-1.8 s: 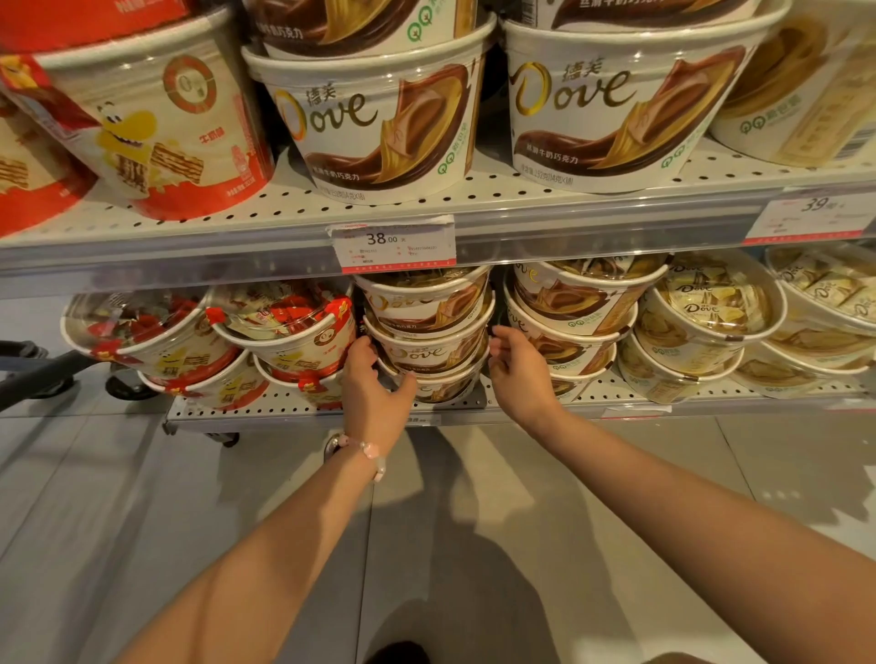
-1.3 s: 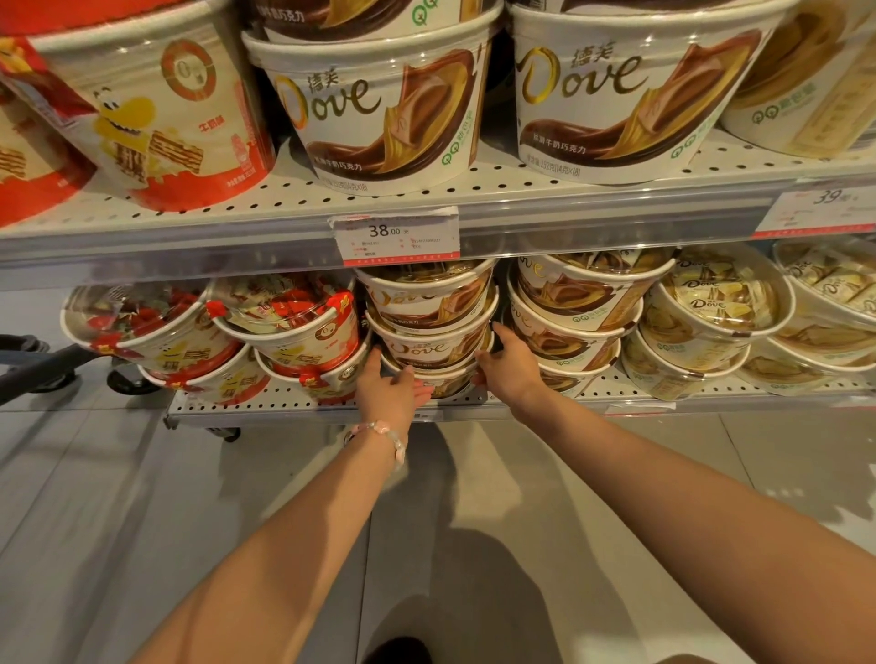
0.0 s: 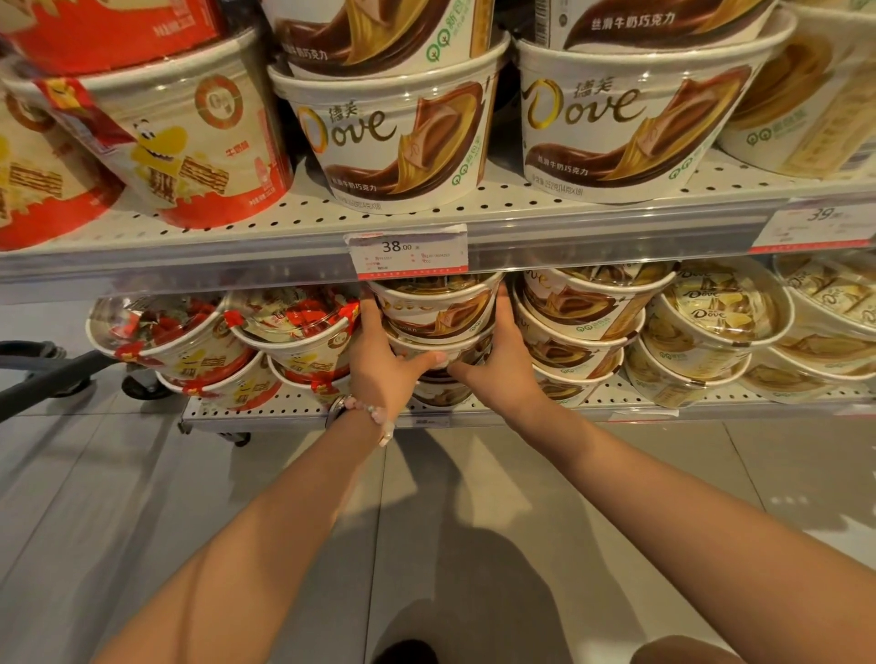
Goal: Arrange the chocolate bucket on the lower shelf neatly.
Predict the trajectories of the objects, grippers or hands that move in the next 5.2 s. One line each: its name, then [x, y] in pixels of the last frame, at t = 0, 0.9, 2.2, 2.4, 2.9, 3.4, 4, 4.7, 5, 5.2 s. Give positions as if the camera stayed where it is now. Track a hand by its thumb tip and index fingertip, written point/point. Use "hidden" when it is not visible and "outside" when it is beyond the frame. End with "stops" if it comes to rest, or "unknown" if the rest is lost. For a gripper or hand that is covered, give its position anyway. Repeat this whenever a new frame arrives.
left hand: [447, 351]/[391, 297] [487, 377]/[491, 377] [559, 373]/[561, 372] [564, 373]/[563, 371] [531, 359]/[527, 364] [562, 380]/[557, 376] [533, 368]/[533, 368] [537, 376]/[534, 377] [533, 374]/[534, 375] [526, 371]/[533, 372]
right hand: [430, 354]/[490, 275] [588, 393]/[592, 357] [616, 356]/[604, 354] [622, 355]/[605, 355] [593, 370]/[605, 358] [612, 366]/[600, 350] [599, 363]/[599, 358] [638, 375]/[613, 362] [610, 375]/[605, 359] [609, 377]/[612, 365]

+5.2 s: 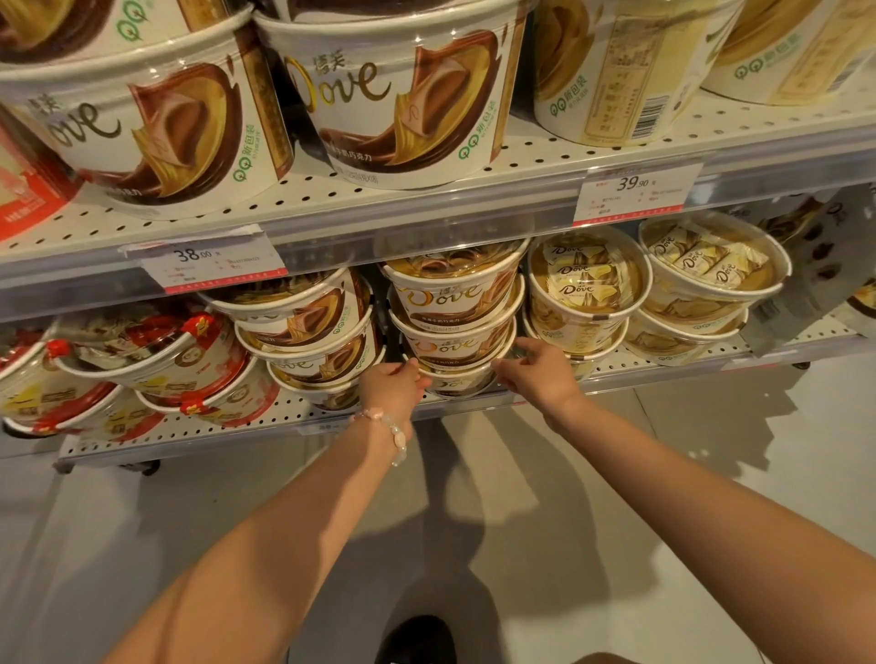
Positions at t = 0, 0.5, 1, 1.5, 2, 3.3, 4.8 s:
stack of yellow Dove white chocolate buckets: [704, 285] [704, 285] [704, 285] [704, 285] [704, 285] [709, 284] [721, 286]
left hand: [414, 365]/[421, 365] [476, 372]/[403, 311] [463, 358]/[394, 306] [469, 343]/[374, 294] [460, 310]/[386, 283] [664, 311]/[633, 274] [606, 376]/[551, 357]
right hand: [494, 362]/[502, 349] [468, 341]/[491, 287] [495, 362]/[491, 303] [474, 328]/[512, 273] [476, 302]/[497, 250] [696, 298]/[696, 260] [732, 352]/[795, 300]

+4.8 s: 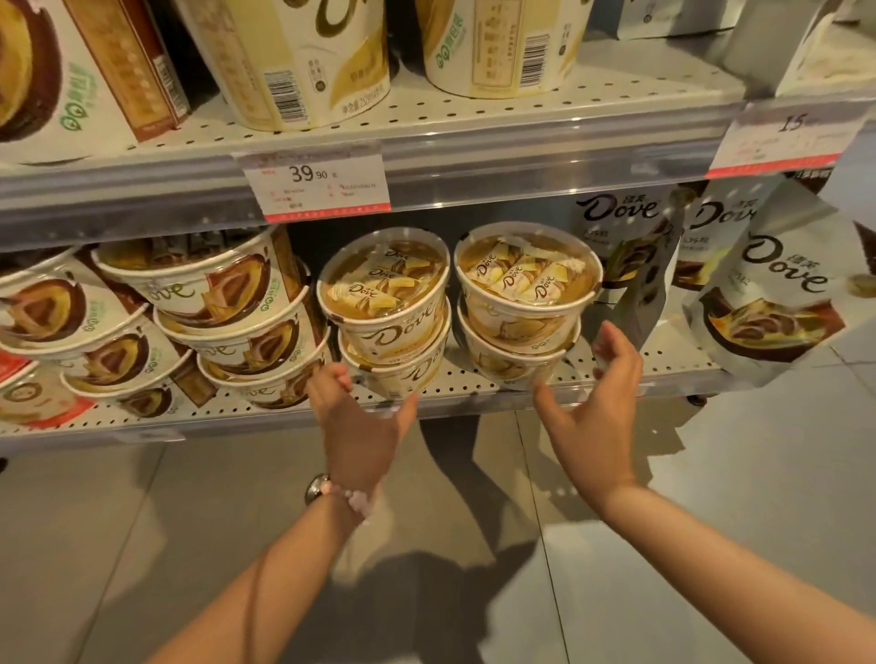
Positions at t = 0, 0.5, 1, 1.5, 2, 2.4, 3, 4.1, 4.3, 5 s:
stack of yellow Dove white chocolate buckets: [524, 304] [524, 300] [526, 303] [525, 300] [531, 298] stops
left hand: [414, 396]/[350, 372] [433, 364]/[336, 339] [413, 374]/[347, 336] [441, 364]/[346, 341] [427, 375]/[364, 337] [423, 383]/[358, 337] [438, 365]/[353, 344] [443, 363]/[354, 343] [437, 372]/[359, 343] [433, 378]/[356, 340]
right hand: [531, 377]/[599, 324] [484, 359]/[572, 315] [499, 356]/[574, 311] [482, 371]/[573, 325] [498, 360]/[566, 323] [500, 365]/[569, 321] [492, 354]/[570, 327] [487, 351]/[578, 327] [496, 352]/[575, 326] [501, 362]/[569, 326]

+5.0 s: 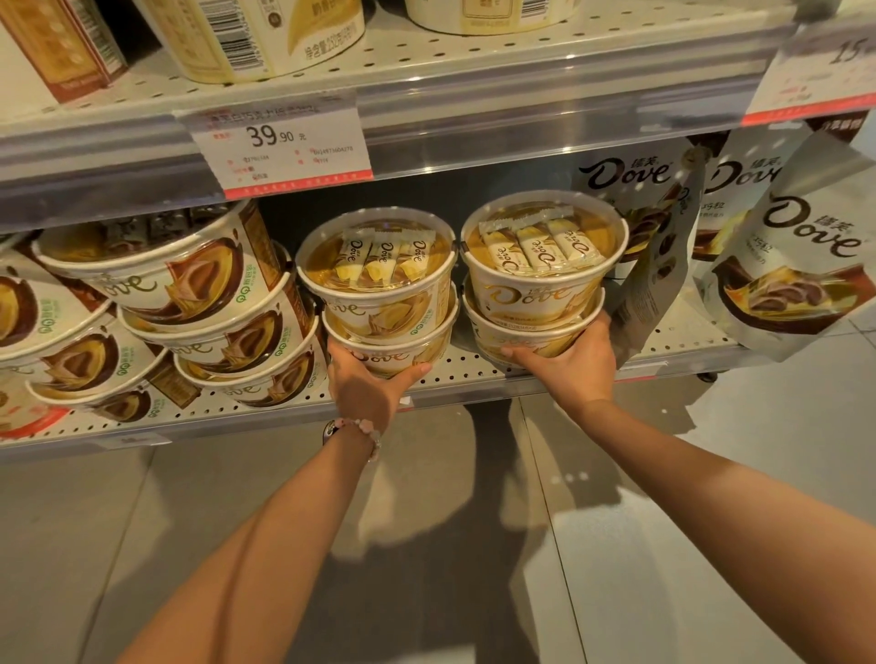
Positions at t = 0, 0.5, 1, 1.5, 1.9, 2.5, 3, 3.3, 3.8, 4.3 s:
stack of yellow Dove white chocolate buckets: [249, 36] [249, 36] [249, 36] [249, 36] [249, 36] [249, 36] outside outside outside outside
stack of yellow Dove white chocolate buckets: [490, 16] [490, 16] [490, 16] [490, 16] [490, 16] [490, 16] outside outside outside outside
left hand: [432, 367]/[348, 330] [425, 368]/[348, 328] [436, 305]/[313, 279] [442, 307]/[323, 287] [440, 322]/[367, 289] outside outside outside outside outside
right hand: [504, 347]/[575, 305] [504, 358]/[581, 293] [491, 306]/[614, 247] [487, 301]/[607, 255] [505, 310]/[585, 250] outside outside outside outside outside

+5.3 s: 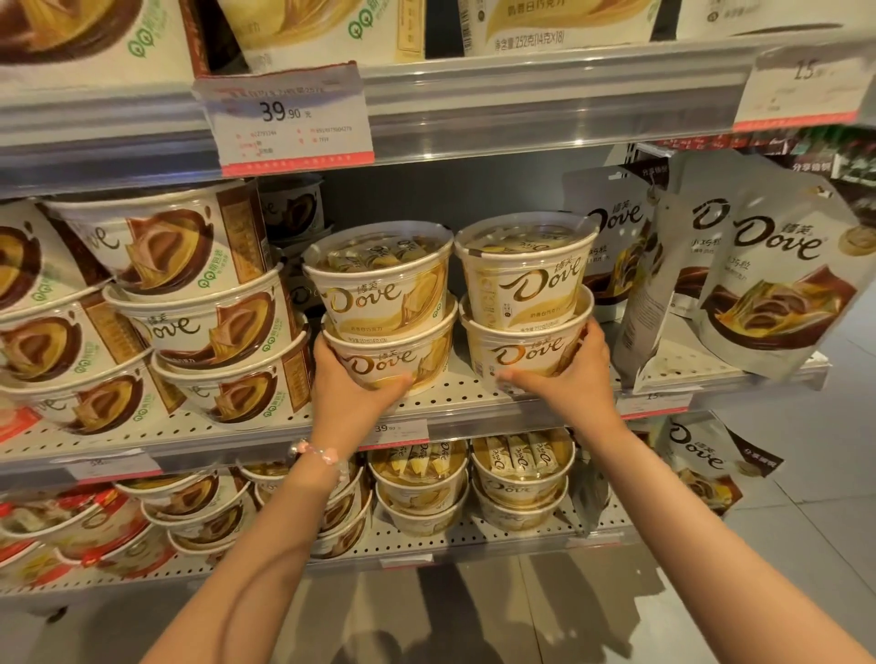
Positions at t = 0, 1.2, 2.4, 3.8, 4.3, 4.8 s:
stack of yellow Dove white chocolate buckets: [383, 305] [377, 305] [367, 310] [353, 311] stops
stack of yellow Dove white chocolate buckets: [527, 301] [525, 301] [518, 301] [502, 299] stops
white Dove chocolate pouch: [653, 278] [653, 278] [653, 278] [583, 269] [595, 273] [594, 270]
white Dove chocolate pouch: [779, 271] [779, 271] [779, 271] [716, 261] stops
left hand: [412, 375]/[332, 321] [428, 370]/[333, 336] [427, 377]/[333, 337] [670, 330]/[643, 295] [674, 340]/[613, 320] [699, 335]/[581, 307]
right hand: [500, 375]/[578, 310] [485, 364]/[585, 324] [515, 378]/[576, 327] [785, 294]/[800, 273] [794, 296]/[853, 254] [848, 282]/[822, 282]

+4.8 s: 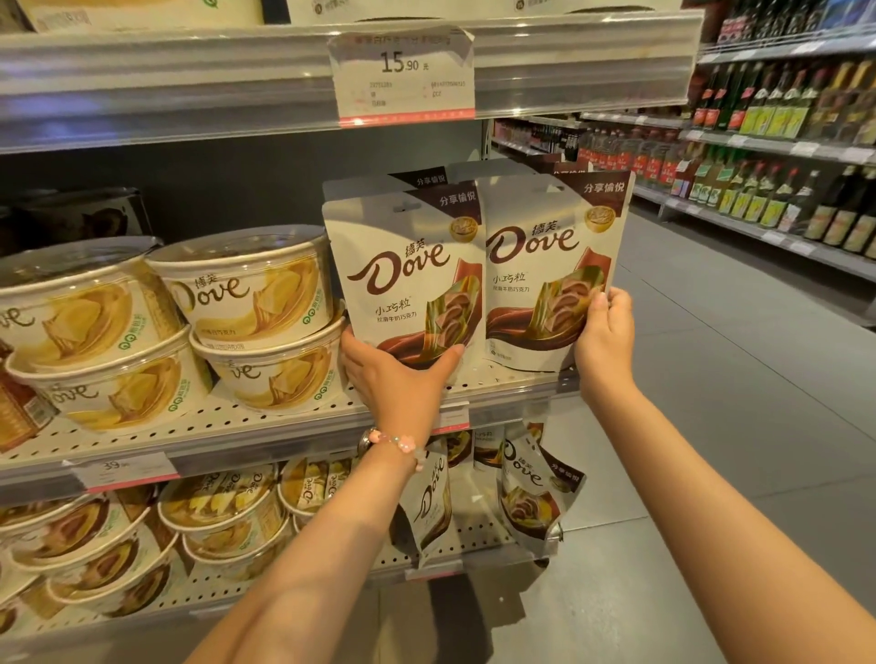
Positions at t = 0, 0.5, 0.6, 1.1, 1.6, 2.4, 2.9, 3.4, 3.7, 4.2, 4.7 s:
white Dove chocolate pouch: [427, 500] [427, 500] [427, 500] [427, 500] [427, 500] [451, 504] [448, 491] [446, 493] [447, 495] [447, 500] [441, 504]
left hand: [463, 347]/[348, 321] [439, 356]/[377, 326] [434, 359]/[377, 331] [415, 417]/[367, 385] [440, 484]/[410, 450] [422, 459]/[430, 454] [420, 456]/[421, 450] [421, 459]/[416, 447] [423, 461]/[425, 461] [425, 465]/[425, 466] [419, 480]/[415, 463]
right hand: [605, 289]/[590, 289] [606, 281]/[585, 288] [607, 281]/[587, 287] [598, 319]/[628, 295] [551, 458]/[563, 440] [545, 440]/[542, 437] [547, 436]/[542, 424] [532, 433]/[536, 417] [533, 431]/[535, 420] [532, 435]/[530, 420] [530, 443]/[531, 422]

